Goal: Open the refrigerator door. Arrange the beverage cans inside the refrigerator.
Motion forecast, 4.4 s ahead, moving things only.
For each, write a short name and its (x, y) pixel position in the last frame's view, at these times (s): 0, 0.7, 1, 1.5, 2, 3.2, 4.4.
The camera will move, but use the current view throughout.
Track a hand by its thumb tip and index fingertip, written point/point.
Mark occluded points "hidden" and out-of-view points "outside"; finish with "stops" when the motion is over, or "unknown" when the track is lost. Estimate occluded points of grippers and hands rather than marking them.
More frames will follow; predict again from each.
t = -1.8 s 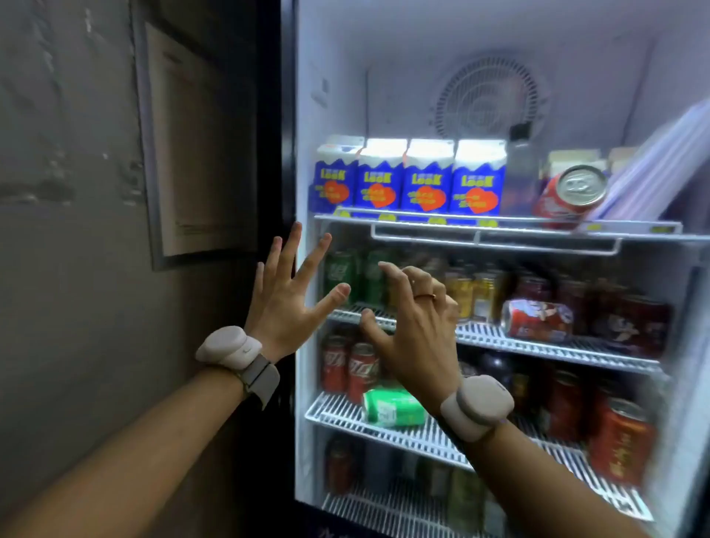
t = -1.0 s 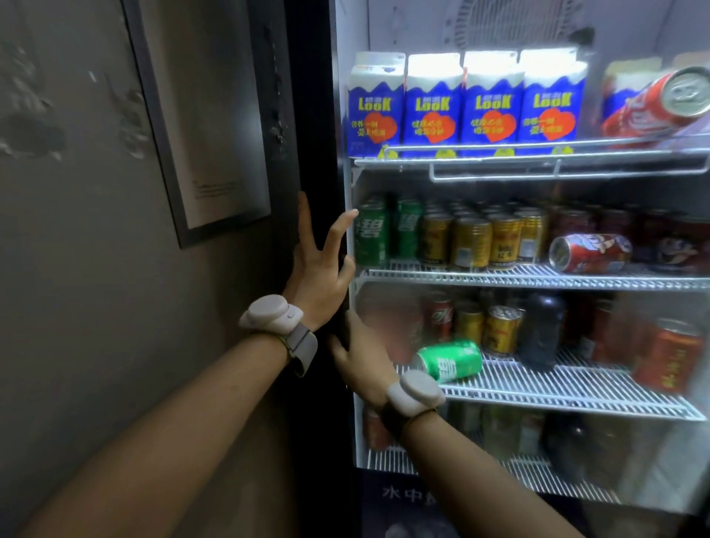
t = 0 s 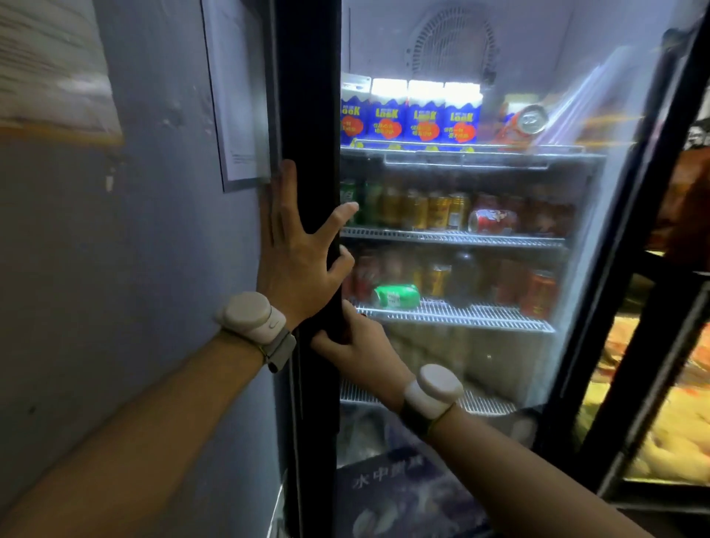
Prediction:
glass refrigerator door with black frame: (466, 255) (555, 378) outside outside outside outside (638, 330)
left hand: (345, 246)/(349, 203) outside/(663, 387) unknown
right hand: (313, 340)/(317, 328) outside/(562, 469) outside unknown

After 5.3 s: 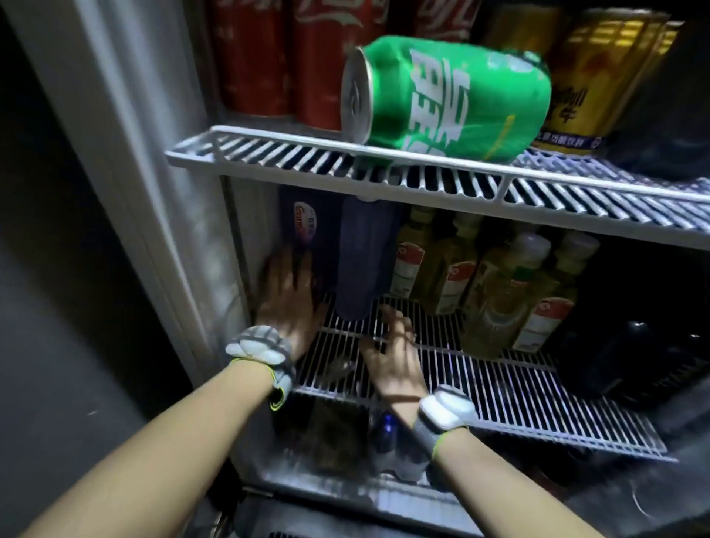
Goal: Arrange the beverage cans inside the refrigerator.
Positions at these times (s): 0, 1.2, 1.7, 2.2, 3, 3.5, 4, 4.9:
red herbal tea can with yellow characters: (286, 283) (390, 364) hidden outside outside stops
frosted bottle with black cap: (671, 111) (671, 111) (671, 111) (671, 111) outside outside outside (659, 361)
left hand: (321, 300)/(303, 253) (408, 494)/(429, 260) unknown
right hand: (368, 330)/(385, 308) (373, 518)/(403, 275) unknown

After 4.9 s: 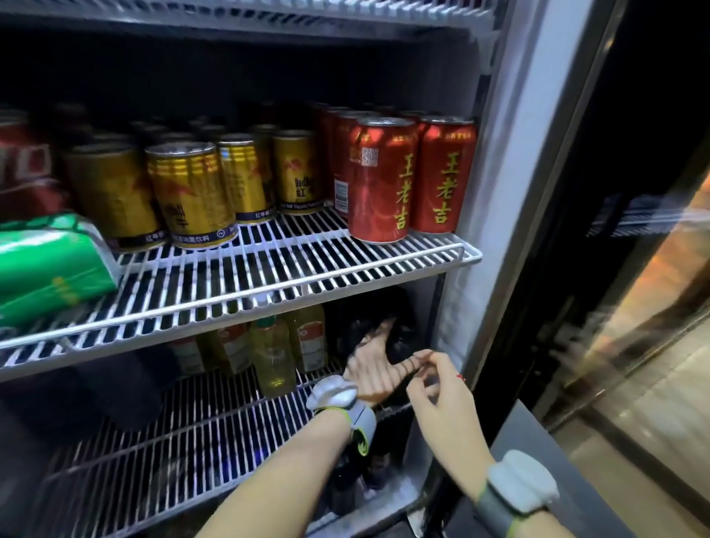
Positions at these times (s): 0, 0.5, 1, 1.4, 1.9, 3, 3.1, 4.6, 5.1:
frosted bottle with black cap: (383, 338) (365, 353) hidden hidden hidden hidden hidden hidden hidden
green Sprite can: (50, 270) (50, 270) (27, 277) (66, 289) outside outside outside hidden hidden
left hand: (425, 354)/(393, 315) (390, 380)/(366, 332) outside outside unknown
right hand: (412, 380)/(407, 363) (370, 360)/(356, 342) (138, 224)/(119, 182) (61, 268)/(56, 196) outside outside outside outside unknown

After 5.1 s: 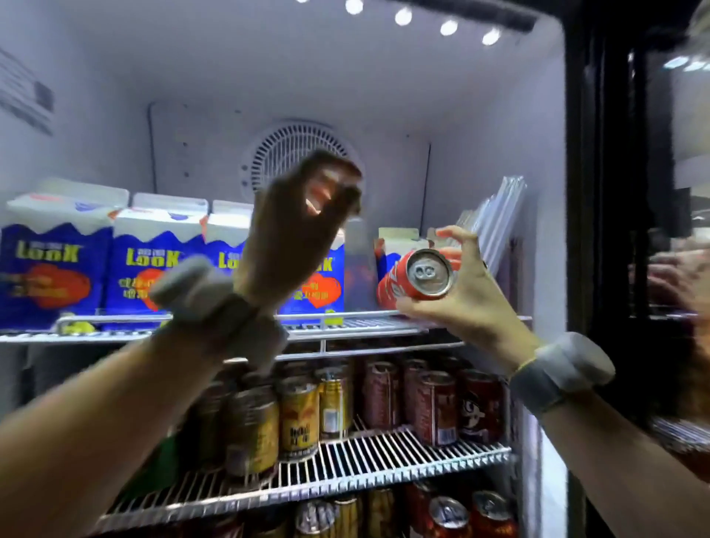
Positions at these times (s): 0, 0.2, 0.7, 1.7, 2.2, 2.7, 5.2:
red Coca-Cola can: (415, 280) (416, 277) (415, 283) hidden hidden outside outside
frosted bottle with black cap: (357, 266) (357, 266) (363, 261) hidden hidden outside hidden
left hand: (359, 182)/(356, 175) (368, 183)/(330, 189) (394, 244)/(348, 236) unknown
right hand: (395, 305)/(431, 237) (390, 304)/(423, 246) (393, 304)/(419, 258) unknown

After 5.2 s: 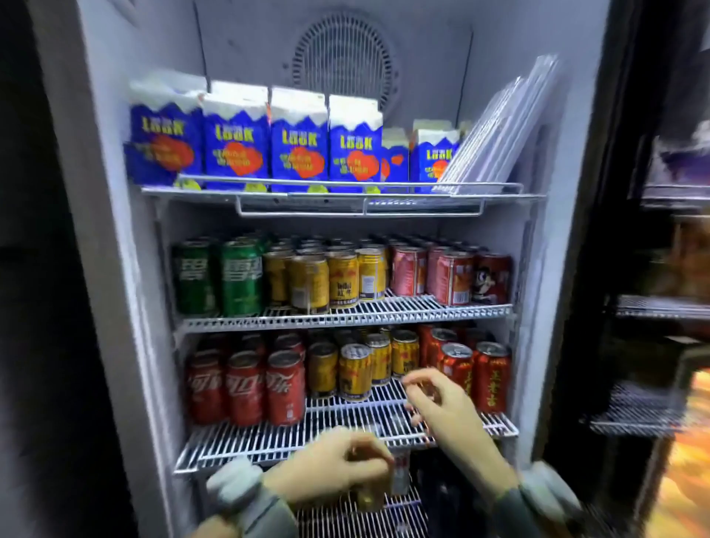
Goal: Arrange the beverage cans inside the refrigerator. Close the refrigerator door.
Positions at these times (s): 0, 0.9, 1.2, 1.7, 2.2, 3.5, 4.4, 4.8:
glass refrigerator door with black frame: (655, 288) (655, 288) (655, 288) (655, 288) outside outside (381, 371) (335, 330)
left hand: (381, 454)/(386, 448) (498, 398)/(530, 356) unknown
right hand: (401, 379)/(392, 378) (548, 124)/(503, 111) unknown

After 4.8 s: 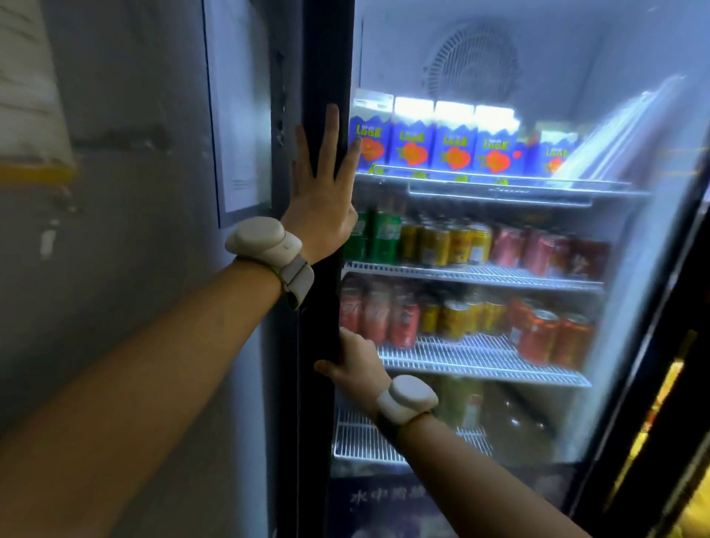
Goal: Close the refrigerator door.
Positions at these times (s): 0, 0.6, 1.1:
glass refrigerator door with black frame: (483, 277) (470, 249) (491, 243)
left hand: (344, 198)/(357, 132) (341, 196)/(351, 146) (362, 207)/(371, 186)
right hand: (319, 360)/(326, 338) (321, 326)/(321, 312) (372, 263)/(370, 261)

